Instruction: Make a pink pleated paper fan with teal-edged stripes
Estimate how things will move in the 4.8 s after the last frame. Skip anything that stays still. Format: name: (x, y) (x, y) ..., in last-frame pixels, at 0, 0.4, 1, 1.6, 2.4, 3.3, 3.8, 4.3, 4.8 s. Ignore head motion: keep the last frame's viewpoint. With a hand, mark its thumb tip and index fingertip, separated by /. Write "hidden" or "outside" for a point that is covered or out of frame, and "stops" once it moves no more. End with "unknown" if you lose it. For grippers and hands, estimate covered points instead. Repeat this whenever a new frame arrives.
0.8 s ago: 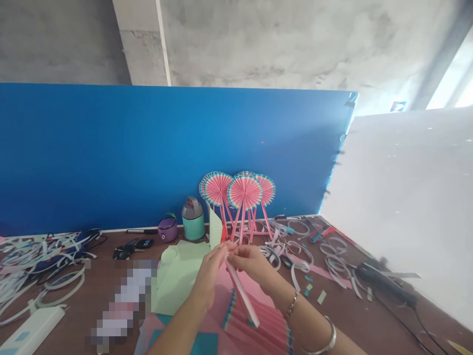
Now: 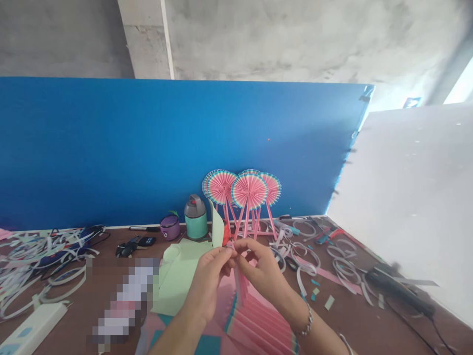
pink pleated paper with teal edges: (239, 281) (240, 278) (241, 272) (237, 265) (239, 278) (241, 287) (236, 294) (222, 277) (224, 281)
pink pleated paper with teal edges: (261, 329) (261, 329) (261, 329) (261, 329) (261, 329) (261, 329) (261, 329) (260, 335) (263, 283)
left hand: (231, 248)/(236, 259) (236, 250)/(237, 266) (240, 251)/(240, 267) (239, 256)/(240, 268) (235, 257)/(234, 269) (233, 247)/(236, 243) (236, 253)/(232, 261) (217, 242)/(214, 248) (218, 243)/(214, 251)
right hand: (237, 254)/(230, 253) (239, 248)/(236, 260) (242, 252)/(238, 269) (242, 258)/(237, 271) (241, 249)/(239, 261) (242, 244)/(244, 256) (237, 247)/(236, 259) (252, 351)/(240, 301) (247, 261)/(243, 254)

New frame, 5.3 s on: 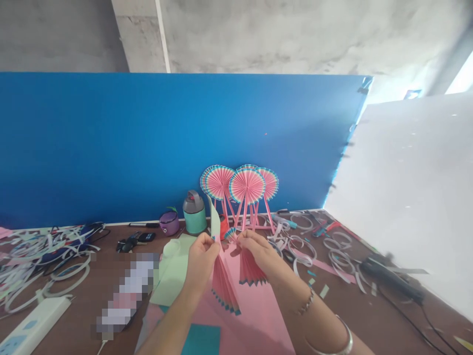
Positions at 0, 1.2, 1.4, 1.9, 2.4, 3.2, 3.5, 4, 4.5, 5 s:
pink pleated paper with teal edges: (223, 279) (221, 267) (225, 270) (229, 281) stops
pink pleated paper with teal edges: (249, 264) (248, 283) (251, 284) (256, 280) (253, 280) (254, 281) (254, 281) (255, 281) stops
left hand: (218, 245)/(213, 251) (217, 239)/(214, 248) (221, 240)/(218, 249) (224, 245)/(220, 254) (224, 248)/(223, 254) (224, 249)/(225, 254) (224, 249)/(225, 254) (226, 247)/(230, 252) stops
right hand: (239, 239)/(241, 246) (229, 257)/(228, 261) (234, 255)/(235, 255) (235, 248)/(235, 252) (233, 251)/(233, 255) (234, 251)/(236, 257) (234, 252)/(235, 258) (233, 250)/(237, 259) stops

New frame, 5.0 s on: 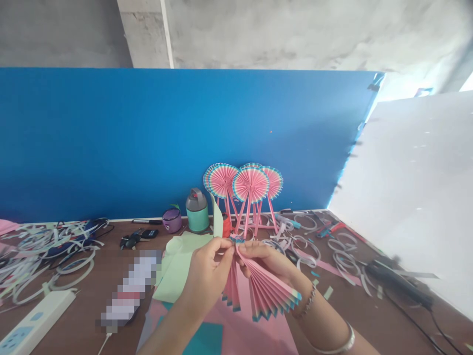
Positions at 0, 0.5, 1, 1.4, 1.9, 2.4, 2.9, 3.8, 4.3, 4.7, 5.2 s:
pink pleated paper with teal edges: (232, 280) (233, 283) (237, 289) (241, 290) (228, 273) (224, 270) (221, 269) (213, 267) (210, 263) (204, 255) (216, 253)
pink pleated paper with teal edges: (262, 284) (267, 287) (268, 290) (274, 277) (239, 257) (229, 260) (226, 263) (217, 264) (213, 261) (207, 254) (220, 250)
left hand: (232, 248)/(236, 251) (241, 247)/(237, 249) (243, 243)/(250, 244) (242, 238)/(249, 239) (214, 227)/(220, 232) (205, 226)/(210, 230) (205, 225)/(211, 230) (197, 226)/(201, 230) (196, 227)/(200, 230) (187, 221)/(192, 223) (213, 226)/(214, 220)
right hand: (238, 249)/(242, 262) (242, 253)/(243, 259) (239, 255)/(241, 258) (244, 256)/(242, 264) (244, 256)/(249, 280) (238, 270)/(243, 282) (236, 278)/(244, 293) (232, 287)/(238, 298) (225, 294)/(211, 275) (228, 287)/(221, 287) (235, 267)/(224, 273)

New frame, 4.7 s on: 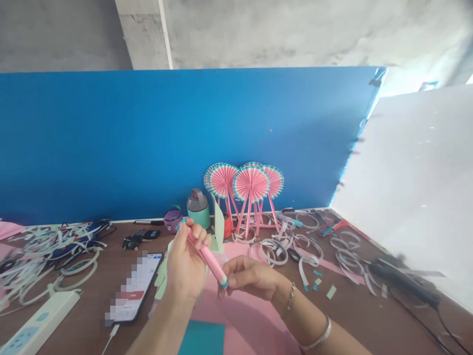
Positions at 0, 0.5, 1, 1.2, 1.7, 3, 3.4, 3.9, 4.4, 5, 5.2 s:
pink pleated paper with teal edges: (205, 255) (217, 253) (250, 263) (249, 272) (241, 279) (236, 270) (235, 267) (235, 267) (230, 262) (228, 279) (232, 288)
pink pleated paper with teal edges: (208, 254) (221, 250) (253, 261) (252, 269) (243, 278) (239, 268) (237, 265) (237, 265) (232, 259) (233, 277) (240, 288)
left hand: (187, 222)/(192, 223) (213, 226)/(214, 220) (249, 251)/(254, 244) (251, 273)/(256, 270) (245, 273)/(245, 277) (239, 264)/(238, 270) (239, 263)/(239, 269) (236, 261)/(237, 264) (231, 258)/(233, 261) (231, 263)/(235, 257) (238, 276)/(243, 274)
right hand: (229, 287)/(222, 287) (235, 267)/(224, 273) (253, 265)/(253, 274) (254, 271)/(251, 284) (244, 282)/(244, 281) (243, 282)/(237, 262) (246, 280)/(237, 259) (248, 271)/(241, 262) (246, 271)/(239, 260) (248, 266)/(241, 255) (246, 265)/(237, 264)

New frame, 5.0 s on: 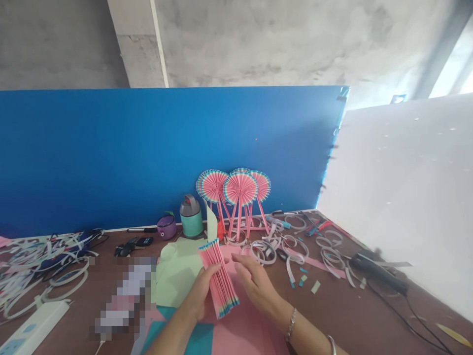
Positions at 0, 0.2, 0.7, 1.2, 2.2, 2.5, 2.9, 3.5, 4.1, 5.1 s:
pink pleated paper with teal edges: (218, 279) (222, 287) (219, 306) (231, 292) (230, 277) (232, 278) (232, 279) (234, 276) (241, 263) (236, 279)
pink pleated paper with teal edges: (223, 277) (230, 286) (227, 307) (235, 293) (233, 277) (235, 278) (234, 279) (237, 276) (243, 264) (239, 280)
left hand: (221, 263)/(225, 258) (228, 275)/(233, 273) (230, 300)/(246, 318) (239, 291)/(248, 297) (237, 276)/(240, 278) (237, 277)/(242, 281) (238, 279)/(247, 272) (238, 275)/(237, 293) (237, 271)/(237, 284) (235, 274)/(244, 286)
right hand: (237, 265)/(231, 256) (234, 264)/(227, 265) (230, 293)/(222, 282) (232, 281)/(227, 272) (233, 266)/(226, 261) (235, 266)/(224, 262) (233, 278)/(224, 266) (244, 256)/(237, 258) (243, 256)/(244, 264) (240, 271)/(237, 269)

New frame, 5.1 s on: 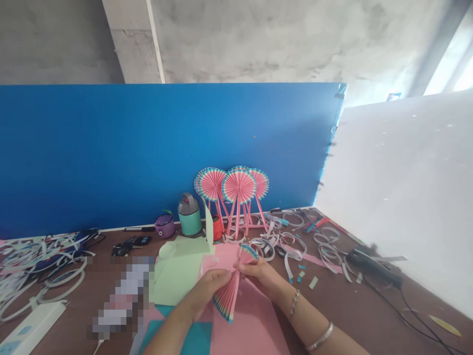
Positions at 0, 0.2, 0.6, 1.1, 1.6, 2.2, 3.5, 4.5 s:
pink pleated paper with teal edges: (235, 276) (234, 282) (234, 280) (232, 279) (221, 269) (219, 268) (202, 255) (215, 265)
pink pleated paper with teal edges: (238, 277) (237, 282) (237, 280) (235, 279) (224, 269) (221, 268) (204, 254) (217, 264)
left hand: (234, 272)/(243, 283) (236, 277)/(248, 291) (238, 276)/(244, 285) (234, 275)/(241, 274) (226, 262)/(231, 267) (222, 258)/(228, 266) (206, 253)/(213, 260) (222, 256)/(227, 263)
right hand: (238, 268)/(236, 267) (237, 270)/(233, 270) (235, 273)/(230, 272) (233, 273)/(231, 275) (255, 253)/(252, 251) (251, 257)/(244, 253) (220, 217)/(216, 217) (231, 256)/(229, 258)

